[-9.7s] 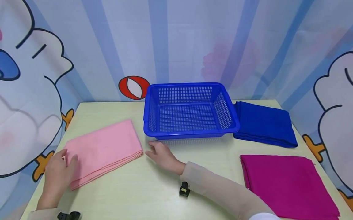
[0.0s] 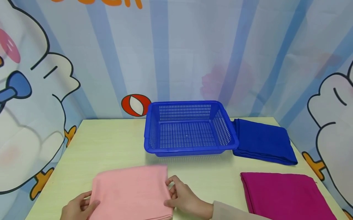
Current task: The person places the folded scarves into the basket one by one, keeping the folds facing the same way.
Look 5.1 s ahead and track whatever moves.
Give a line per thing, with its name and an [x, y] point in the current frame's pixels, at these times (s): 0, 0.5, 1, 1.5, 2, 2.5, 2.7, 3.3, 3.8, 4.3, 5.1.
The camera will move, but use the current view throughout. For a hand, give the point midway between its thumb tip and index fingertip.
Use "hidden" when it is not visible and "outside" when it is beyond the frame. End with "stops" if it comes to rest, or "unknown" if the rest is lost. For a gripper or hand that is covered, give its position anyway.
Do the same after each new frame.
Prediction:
light pink folded scarf: [131, 194] [137, 194] [144, 193] [152, 193] [159, 193] [164, 193] [166, 193] [174, 192] [179, 193] stops
left hand: [104, 189] [110, 188] [116, 186] [123, 185] [129, 185] [135, 185] [137, 184] [144, 184] [150, 185] [152, 185] [147, 180]
right hand: [166, 188] [171, 187] [178, 186] [185, 187] [191, 187] [196, 188] [198, 188] [205, 187] [210, 188] [212, 188] [211, 179]

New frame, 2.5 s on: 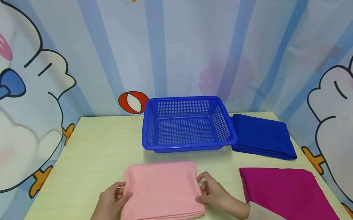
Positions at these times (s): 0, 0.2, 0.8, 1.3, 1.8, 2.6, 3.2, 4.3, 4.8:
light pink folded scarf: [163, 189] [165, 190] [172, 189] [178, 189] stops
left hand: [134, 182] [136, 181] [143, 181] [149, 182] [151, 182] [146, 177] stops
right hand: [195, 184] [197, 184] [204, 184] [209, 184] [211, 184] [209, 175] [208, 178] stops

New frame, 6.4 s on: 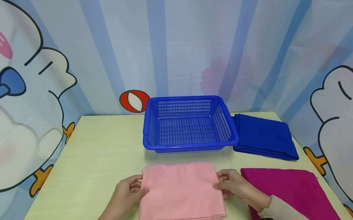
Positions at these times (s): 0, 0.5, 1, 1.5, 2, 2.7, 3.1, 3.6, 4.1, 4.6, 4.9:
light pink folded scarf: [181, 191] [181, 190] [181, 190] [181, 188] [182, 184] [183, 170] [184, 160] [184, 150] [183, 135] [185, 127] [185, 123]
left hand: [150, 177] [149, 176] [148, 175] [147, 172] [147, 168] [146, 153] [147, 145] [146, 135] [146, 122] [148, 114] [149, 112]
right hand: [209, 177] [210, 176] [211, 175] [212, 174] [213, 170] [216, 155] [216, 146] [216, 136] [215, 123] [214, 115] [214, 112]

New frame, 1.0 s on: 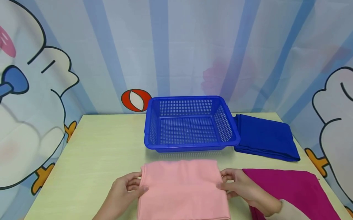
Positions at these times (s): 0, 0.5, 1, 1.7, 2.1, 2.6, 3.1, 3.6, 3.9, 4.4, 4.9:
light pink folded scarf: [182, 189] [182, 188] [183, 184] [184, 169] [185, 159] [186, 149] [185, 135] [186, 126] [187, 123] [187, 121] [188, 119]
left hand: [149, 175] [149, 172] [148, 167] [147, 152] [148, 144] [147, 134] [147, 121] [149, 114] [151, 111] [151, 109] [153, 107]
right hand: [212, 176] [213, 174] [214, 170] [217, 155] [218, 146] [217, 136] [217, 124] [216, 115] [216, 112] [215, 110] [215, 108]

